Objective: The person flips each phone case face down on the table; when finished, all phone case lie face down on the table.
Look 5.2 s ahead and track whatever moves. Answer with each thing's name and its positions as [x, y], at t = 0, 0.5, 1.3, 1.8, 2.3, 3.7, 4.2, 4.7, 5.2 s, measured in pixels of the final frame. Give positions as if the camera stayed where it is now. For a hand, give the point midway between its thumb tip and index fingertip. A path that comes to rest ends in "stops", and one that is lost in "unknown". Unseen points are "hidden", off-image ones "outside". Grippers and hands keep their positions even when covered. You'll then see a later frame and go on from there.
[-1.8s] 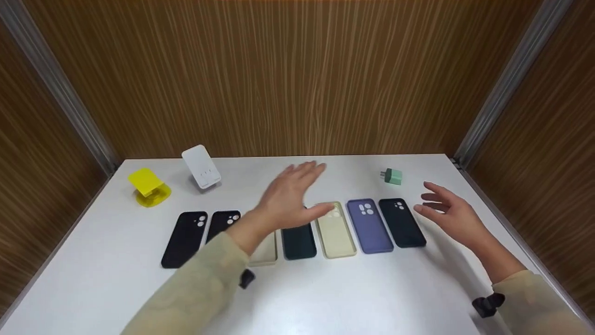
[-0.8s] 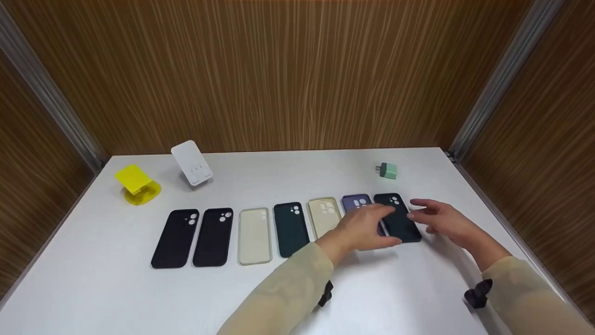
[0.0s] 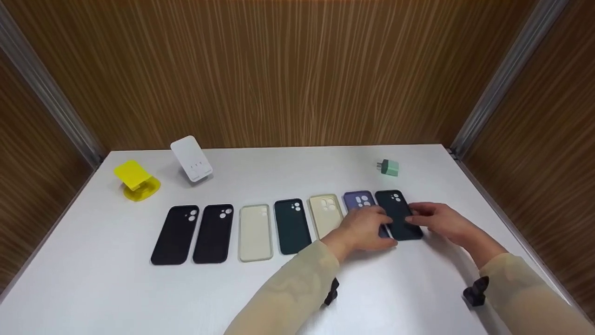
left hand: [399, 230] [398, 231] [411, 220] [413, 222] [412, 220] [404, 212] [401, 207] [402, 209] [402, 215]
right hand: [411, 210] [412, 208] [417, 203] [414, 202] [412, 203] [407, 208] [408, 203] [414, 200] [415, 199]

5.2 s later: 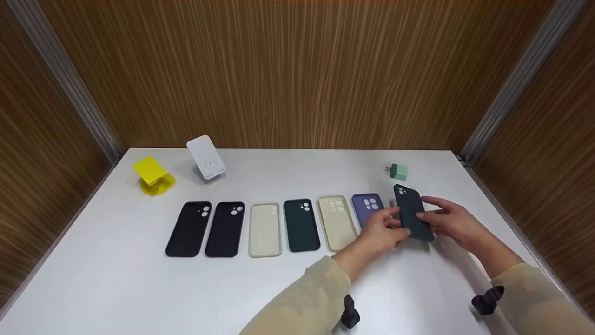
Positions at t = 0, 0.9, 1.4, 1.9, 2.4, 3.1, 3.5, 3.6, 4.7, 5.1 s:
left hand: [410, 218] [406, 224] [408, 226] [407, 226] [409, 225] [376, 216] [371, 223] [370, 224] [370, 231] [370, 233]
right hand: [423, 203] [422, 207] [422, 209] [422, 210] [422, 212] [409, 206] [396, 210] [395, 211] [391, 217] [388, 219]

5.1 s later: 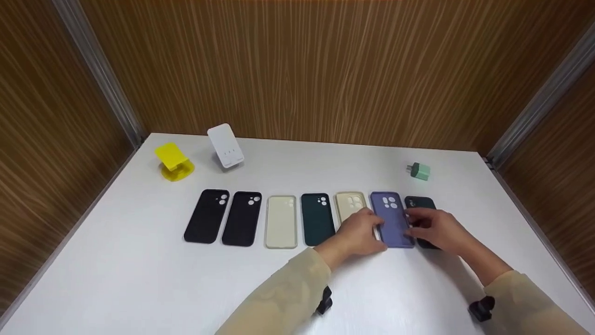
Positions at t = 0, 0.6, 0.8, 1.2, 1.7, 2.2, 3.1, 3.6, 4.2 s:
left hand: [388, 232] [388, 233] [388, 233] [389, 233] [388, 234] [388, 232] [404, 229] [401, 223] [400, 222]

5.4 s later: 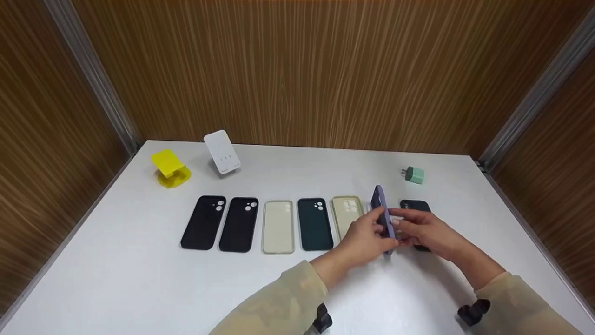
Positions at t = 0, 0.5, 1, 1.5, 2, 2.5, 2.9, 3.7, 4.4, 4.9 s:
left hand: [396, 221] [394, 221] [392, 218] [389, 217] [386, 216] [384, 218] [383, 221] [382, 224] [357, 213] [348, 223]
right hand: [396, 215] [394, 216] [397, 211] [401, 208] [404, 206] [403, 210] [402, 213] [403, 215] [389, 211] [374, 218]

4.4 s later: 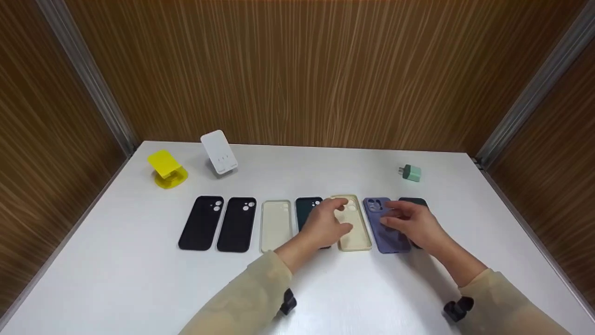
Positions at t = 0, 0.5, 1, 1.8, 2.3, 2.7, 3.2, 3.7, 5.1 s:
left hand: [355, 211] [346, 222] [346, 227] [345, 228] [345, 229] [345, 230] [346, 225] [361, 229] [361, 222]
right hand: [387, 209] [372, 217] [369, 220] [368, 219] [371, 211] [369, 213] [367, 215] [368, 214] [360, 215]

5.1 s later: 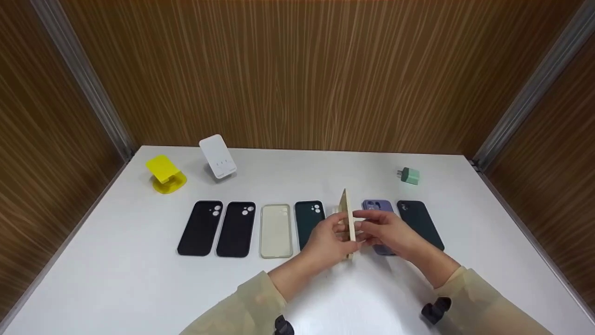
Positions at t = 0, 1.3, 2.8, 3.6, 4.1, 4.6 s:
left hand: [361, 226] [350, 221] [344, 218] [343, 222] stops

